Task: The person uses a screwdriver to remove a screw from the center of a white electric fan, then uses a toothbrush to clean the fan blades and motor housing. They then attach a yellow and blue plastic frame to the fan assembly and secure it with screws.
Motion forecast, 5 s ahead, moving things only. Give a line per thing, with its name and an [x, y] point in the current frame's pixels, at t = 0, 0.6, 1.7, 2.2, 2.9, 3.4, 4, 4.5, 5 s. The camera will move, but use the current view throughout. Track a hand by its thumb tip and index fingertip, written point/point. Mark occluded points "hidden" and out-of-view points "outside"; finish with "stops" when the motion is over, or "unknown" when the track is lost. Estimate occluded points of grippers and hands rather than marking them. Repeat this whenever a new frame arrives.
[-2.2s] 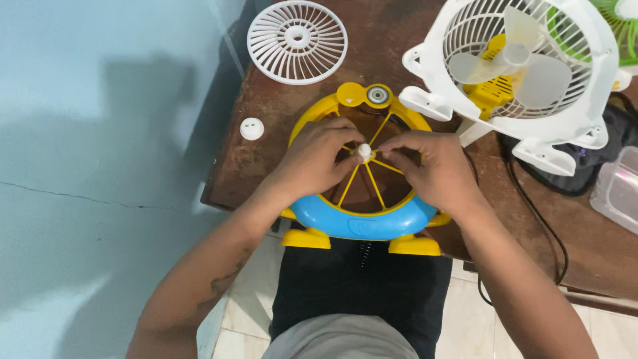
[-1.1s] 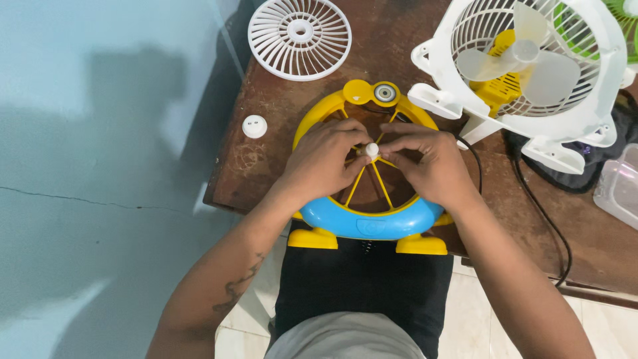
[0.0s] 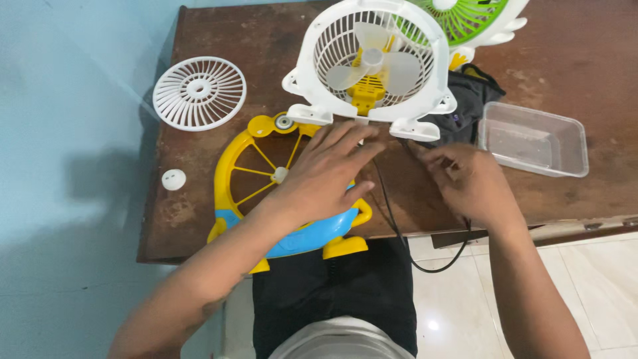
yellow and blue plastic fan frame: [283, 187] [283, 187] [270, 189] [270, 189] [271, 189] [270, 190] [269, 189] [268, 186] [265, 186]
red and black screwdriver: hidden hidden [315, 84] [301, 115] [299, 120] [307, 117] [316, 106] [308, 128] [300, 132]
white electric fan with yellow motor: [371, 66] [352, 64] stops
left hand: [367, 183]/[376, 141] [345, 120]/[356, 100] [276, 191]/[271, 164] [278, 192]/[271, 166] [277, 186]/[271, 175] [281, 184]/[271, 172] [276, 180]/[276, 176] [276, 180]/[272, 171] [275, 180]/[269, 172]
right hand: [427, 169]/[425, 156] [427, 127]/[435, 117] [309, 147]/[306, 148] [289, 161]/[285, 159] [287, 162]/[282, 158] [287, 160]/[284, 158] [291, 148]/[290, 149] [288, 165]/[280, 160] [282, 165]/[275, 161]

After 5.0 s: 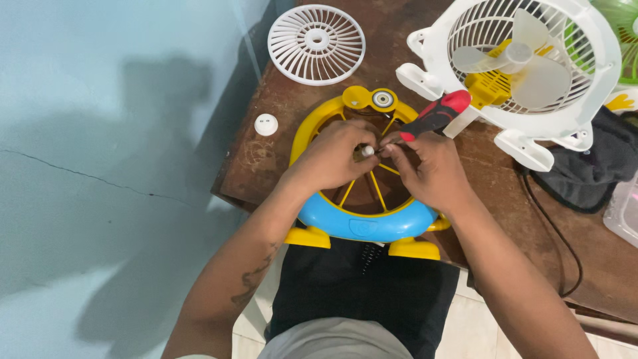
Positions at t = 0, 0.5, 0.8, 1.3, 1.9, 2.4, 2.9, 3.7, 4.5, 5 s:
red and black screwdriver: [427, 122] [408, 108] [416, 99] [414, 96] [413, 101] [412, 113] [405, 112] [404, 116] [405, 128] [403, 127]
left hand: [375, 163]/[372, 152] [379, 160]/[383, 134] [419, 118]/[417, 60] [422, 92]/[433, 69] [427, 122]/[433, 56] [385, 150]/[393, 116] [368, 170]/[375, 143] [370, 172]/[387, 138] [370, 174]/[393, 131] [372, 175]/[388, 138]
right hand: [390, 150]/[386, 143] [388, 149]/[390, 141] [387, 149]/[388, 138] [388, 148]/[388, 138] [401, 144]/[411, 119] [418, 109]/[417, 88] [410, 124]/[406, 105] [405, 125]/[419, 100] [401, 140]/[404, 119] [400, 142]/[408, 117]

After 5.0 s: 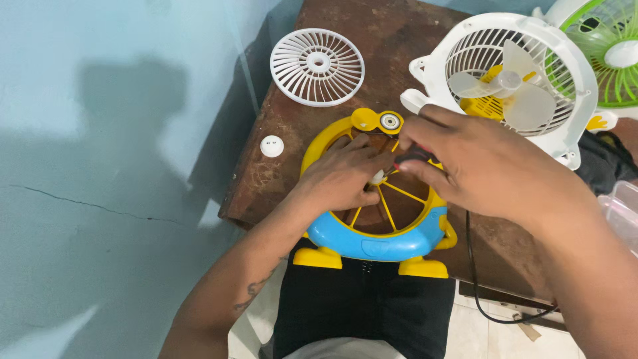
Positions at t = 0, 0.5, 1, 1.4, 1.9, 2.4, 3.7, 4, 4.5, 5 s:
left hand: [373, 197]/[389, 162] [374, 196]/[394, 153] [373, 195]/[388, 159] [374, 195]/[392, 156] [373, 196]/[388, 162] [371, 197]/[388, 161] [371, 197]/[386, 165] [372, 194]/[379, 170] [378, 186]/[379, 177] [381, 184]/[382, 176]
right hand: [408, 171]/[414, 147] [401, 164]/[410, 147] [407, 171]/[412, 151] [414, 172]/[407, 140] [398, 154]/[435, 151] [405, 162]/[402, 152] [407, 167]/[420, 143] [415, 178]/[401, 149] [400, 168]/[409, 154] [396, 151]/[426, 143]

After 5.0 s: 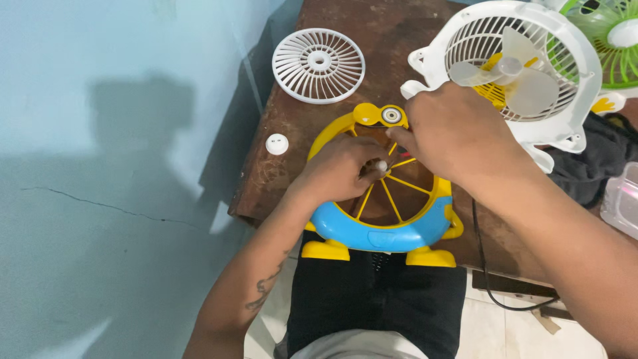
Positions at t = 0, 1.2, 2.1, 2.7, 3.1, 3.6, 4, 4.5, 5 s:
yellow and blue plastic fan frame: [380, 178] [414, 207] [414, 207] [414, 207] [414, 207] [405, 204] [400, 202] [403, 203] [405, 199]
red and black screwdriver: [409, 152] outside [632, 201] [632, 208] outside [439, 196] [414, 189] [421, 185] [413, 186]
left hand: [383, 173]/[384, 165] [575, 248]/[608, 225] [534, 231]/[567, 198] [560, 238]/[614, 198] [528, 226]/[563, 194] [387, 208]/[393, 168] [386, 206]/[384, 176] stops
right hand: [396, 138]/[426, 128] outside [610, 207]/[624, 199] [604, 210]/[626, 210] [625, 198]/outside [429, 203]/[420, 184] [405, 197]/[409, 180] [410, 196]/[411, 185] [403, 188]/[411, 188]

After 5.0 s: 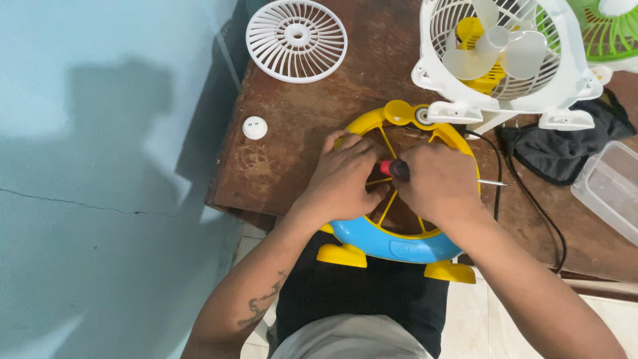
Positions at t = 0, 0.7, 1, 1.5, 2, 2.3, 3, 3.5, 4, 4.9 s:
red and black screwdriver: [409, 172] [467, 112] [451, 122] [436, 136] [432, 137] [427, 152] [420, 147] [407, 154] [418, 153] [419, 150]
left hand: [384, 192]/[381, 159] [384, 178]/[384, 168] [385, 177]/[385, 172] [392, 180]/[384, 173] [391, 180]/[386, 172] [391, 181]/[387, 172] [389, 184]/[391, 169] stops
right hand: [399, 173]/[407, 174] [461, 109]/[466, 109] [441, 122]/[453, 109] [412, 143]/[430, 120] [435, 163]/[417, 119] [427, 153]/[442, 126] [420, 164]/[407, 125] [405, 170]/[395, 134] [420, 167]/[408, 133] [420, 147]/[451, 119]

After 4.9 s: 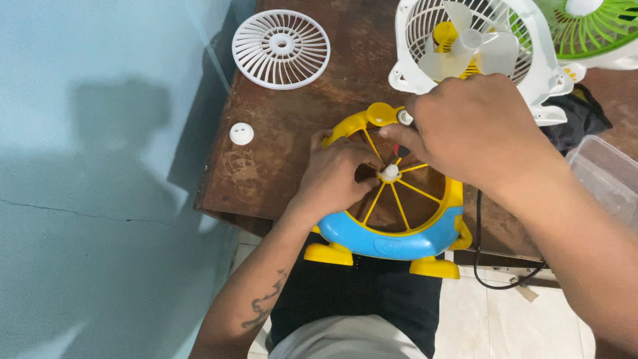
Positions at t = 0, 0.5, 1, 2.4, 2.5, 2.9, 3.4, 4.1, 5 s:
yellow and blue plastic fan frame: [389, 183] [389, 183] [389, 183] [387, 183] [387, 183] [387, 183] [387, 184] [377, 168] [370, 141]
red and black screwdriver: [400, 148] [398, 145] [399, 141] [390, 153] [390, 154] [394, 153] [400, 151] [431, 147] [508, 127]
left hand: [375, 185]/[377, 170] [374, 185]/[376, 169] [375, 182]/[377, 165] [373, 182]/[373, 165] [374, 181]/[374, 165] [375, 182]/[375, 163] [374, 183]/[374, 167] [364, 171]/[365, 153] [346, 161]/[361, 138]
right hand: [400, 145]/[428, 117] [395, 150]/[417, 117] [387, 157]/[403, 131] [395, 162]/[413, 144] [404, 165]/[392, 134] [391, 163]/[420, 151] [401, 163]/[399, 147] [439, 163]/[439, 131] [440, 115]/[473, 130]

